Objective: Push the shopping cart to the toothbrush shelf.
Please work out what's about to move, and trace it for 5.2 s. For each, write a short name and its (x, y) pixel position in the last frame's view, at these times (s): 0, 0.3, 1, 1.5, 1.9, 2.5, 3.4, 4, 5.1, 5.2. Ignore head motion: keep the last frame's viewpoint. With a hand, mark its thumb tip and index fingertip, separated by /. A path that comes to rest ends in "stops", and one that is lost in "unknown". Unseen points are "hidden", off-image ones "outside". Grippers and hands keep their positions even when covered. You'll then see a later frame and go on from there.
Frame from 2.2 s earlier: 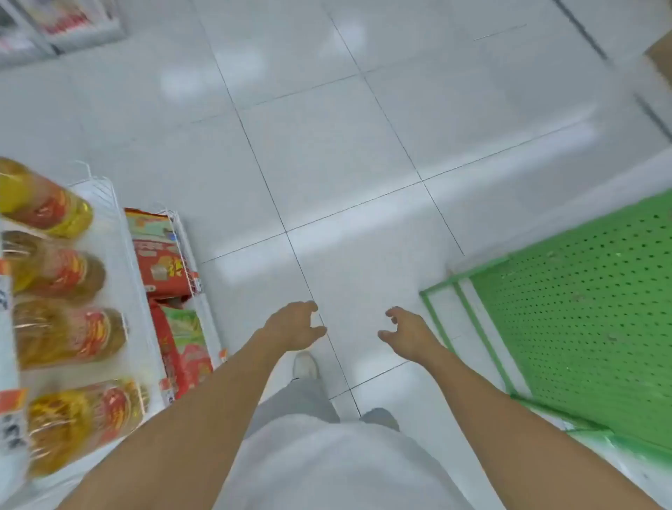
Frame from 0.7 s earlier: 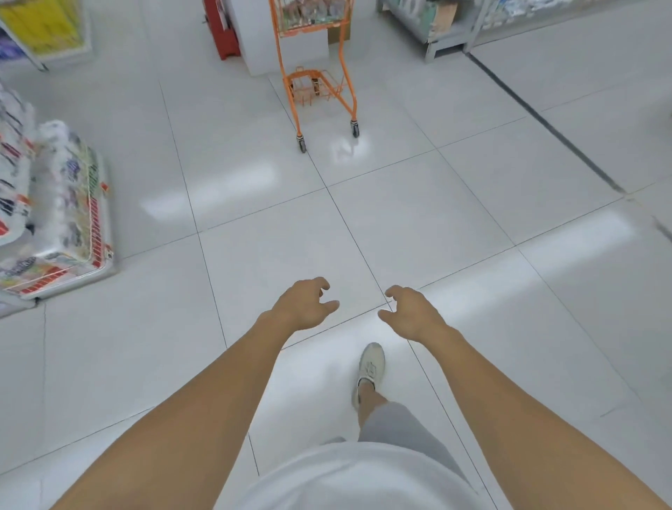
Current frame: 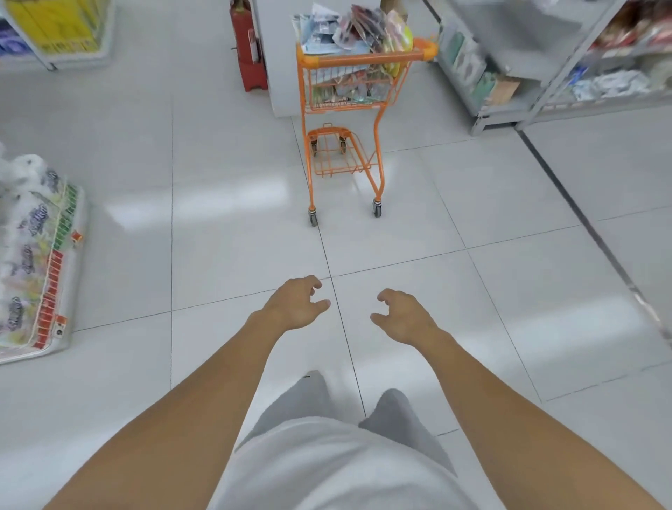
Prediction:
orange shopping cart: (352, 89) (352, 89) (347, 102) (342, 112) (321, 117) (280, 136) (254, 222) (239, 306) outside outside
left hand: (328, 301)/(319, 287) (362, 193)/(353, 187) (368, 53)/(357, 33) (350, 69)/(338, 72) (347, 76)/(340, 79) (343, 101)/(339, 110) (356, 143)/(366, 150) (337, 202)/(348, 204) outside outside
right hand: (375, 315)/(381, 297) (398, 205)/(402, 196) (395, 55)/(397, 28) (386, 62)/(396, 65) (385, 60)/(391, 60) (365, 72)/(371, 68) (329, 106)/(328, 106) (284, 171)/(281, 162) outside outside

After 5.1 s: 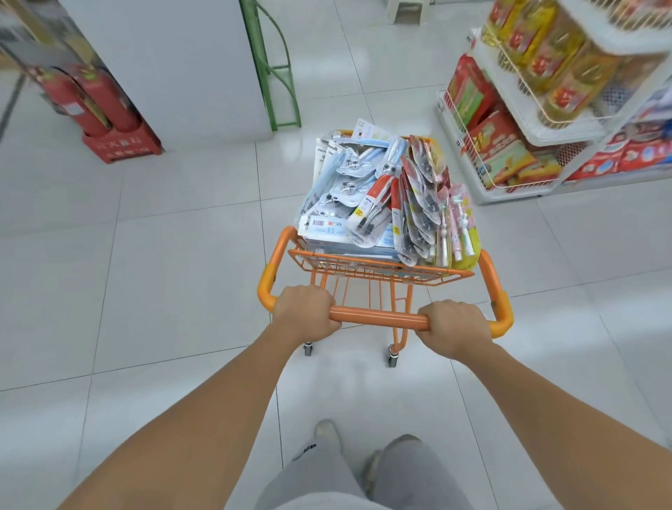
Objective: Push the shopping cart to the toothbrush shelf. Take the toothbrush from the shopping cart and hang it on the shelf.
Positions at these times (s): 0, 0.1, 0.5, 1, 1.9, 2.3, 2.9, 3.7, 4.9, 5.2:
orange shopping cart: (383, 247) (383, 224) (372, 149) (354, 80) (331, 38) (338, 19) stops
left hand: (335, 315)/(321, 319) (338, 280)/(325, 283) (350, 170)/(338, 173) (336, 71)/(328, 74) (334, 6)/(329, 7) outside outside outside outside outside
right hand: (423, 324)/(434, 333) (423, 287)/(434, 293) (419, 169)/(423, 174) (390, 73)/(395, 77) (362, 9)/(364, 17) outside outside outside outside outside

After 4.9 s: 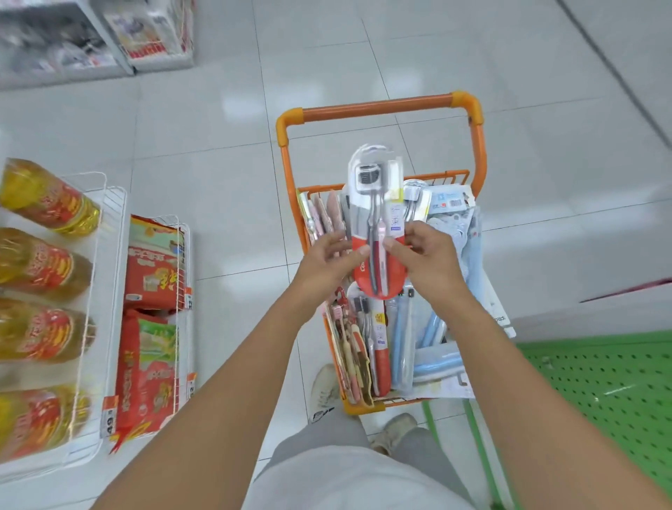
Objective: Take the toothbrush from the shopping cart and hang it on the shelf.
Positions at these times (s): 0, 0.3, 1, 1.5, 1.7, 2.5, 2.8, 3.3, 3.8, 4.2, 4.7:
Colgate twin toothbrush pack: (376, 223) (318, 260) (656, 302) outside outside outside outside outside outside outside outside
Colgate twin toothbrush pack: hidden (365, 228) outside outside outside outside outside outside outside stops
left hand: (365, 245)/(353, 234) (333, 260)/(323, 251) (619, 301)/(605, 282) outside outside outside outside outside outside outside outside
right hand: (386, 240)/(386, 242) (371, 237)/(383, 241) (670, 364)/outside outside outside outside outside outside outside outside outside

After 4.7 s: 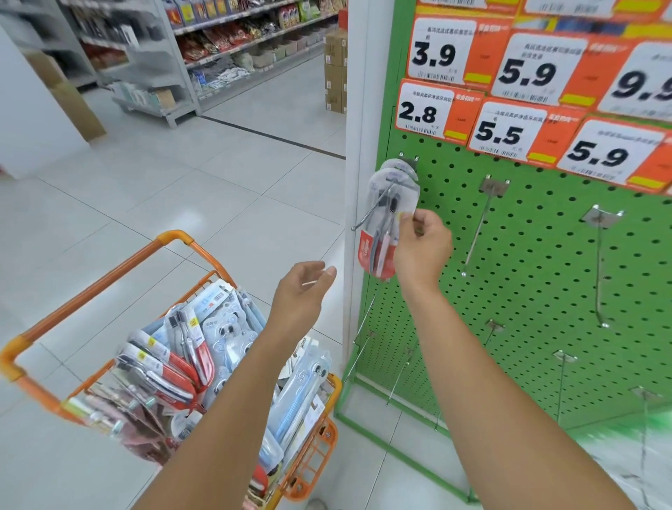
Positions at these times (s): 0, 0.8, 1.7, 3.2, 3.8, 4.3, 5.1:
Colgate twin toothbrush pack: hidden (148, 368) (122, 359) (344, 343) (344, 292) (385, 220) (383, 208)
Colgate twin toothbrush pack: hidden (127, 389) (112, 376) (284, 328) (288, 317) (327, 304) (345, 292)
left hand: (330, 265)/(326, 262) (126, 433)/(127, 440) (111, 388)/(108, 392) (295, 334)/(291, 312) (276, 305)/(287, 299) (317, 288)/(328, 293) (335, 267)/(343, 279)
right hand: (405, 215)/(399, 217) (188, 390)/(200, 378) (152, 387)/(159, 382) (365, 319)/(360, 309) (374, 268)/(367, 261) (404, 217)/(403, 227) (369, 277)/(365, 267)

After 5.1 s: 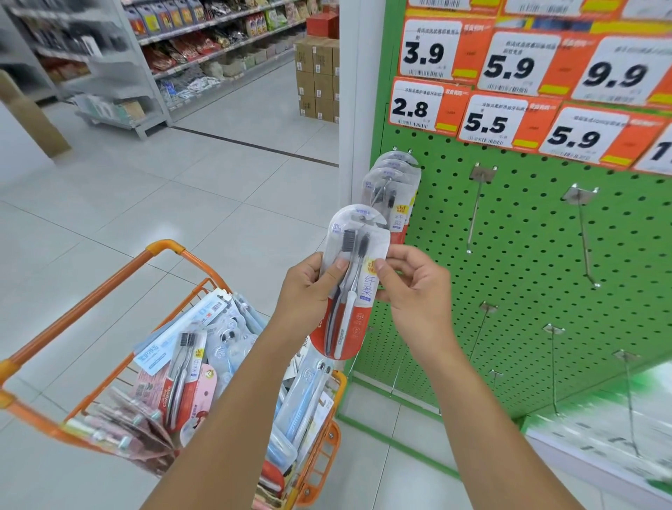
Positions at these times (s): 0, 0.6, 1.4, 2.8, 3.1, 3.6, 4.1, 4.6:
Colgate twin toothbrush pack: (349, 284) (379, 223) hidden hidden (382, 219) stops
Colgate twin toothbrush pack: (183, 379) (183, 379) (183, 379) (136, 412) (148, 411) (261, 324) (300, 298) (310, 284)
Colgate twin toothbrush pack: (257, 455) (257, 455) (257, 455) (238, 450) (230, 425) (313, 339) (357, 295) (361, 271)
left hand: (345, 257)/(351, 268) (327, 260)/(327, 254) (119, 423)/(110, 418) (130, 424)/(116, 410) (138, 432)/(131, 408) (254, 350)/(262, 326) (310, 324)/(315, 295) (312, 309)/(322, 279)
right hand: (378, 263)/(374, 253) (396, 211)/(396, 213) (183, 365)/(202, 359) (199, 455)/(217, 439) (220, 409)/(226, 408) (319, 316)/(311, 313) (370, 272)/(364, 271) (373, 251)/(369, 251)

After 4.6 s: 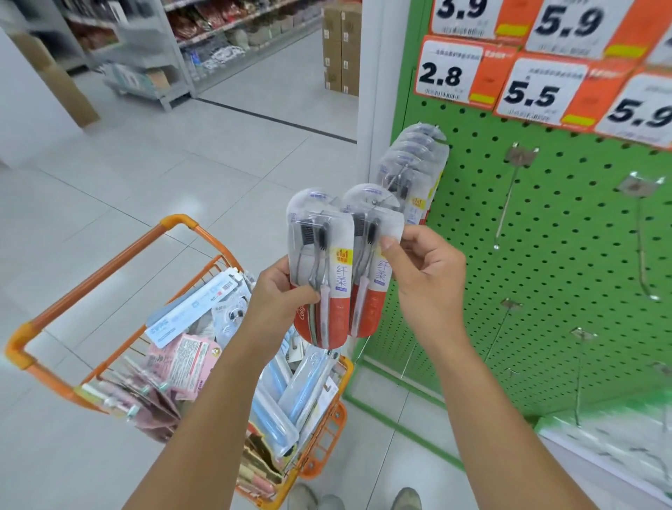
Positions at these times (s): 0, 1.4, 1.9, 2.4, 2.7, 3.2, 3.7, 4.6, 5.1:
Colgate twin toothbrush pack: (319, 269) (364, 260) (401, 234) stops
Colgate twin toothbrush pack: (371, 261) (398, 181) hidden hidden hidden hidden hidden hidden hidden
red figure-printed toothbrush pack: hidden hidden hidden hidden (226, 456) (224, 461) (214, 410) (413, 314) (428, 304)
red figure-printed toothbrush pack: hidden hidden hidden hidden (236, 437) (240, 442) (239, 380) (483, 333) (477, 306)
left hand: (315, 298)/(328, 266) (360, 280)/(363, 260) (315, 292)/(312, 281) (190, 428)/(181, 421) (214, 450)/(199, 430) (209, 465)/(214, 427) (225, 413)/(217, 405) (428, 346)/(417, 320) (436, 325)/(429, 294)
right hand: (385, 240)/(381, 240) (392, 233)/(385, 241) (410, 210)/(412, 217) (246, 419)/(261, 394) (225, 428)/(238, 418) (232, 442)/(238, 438) (236, 401)/(246, 396) (495, 333)/(488, 345) (485, 298)/(477, 305)

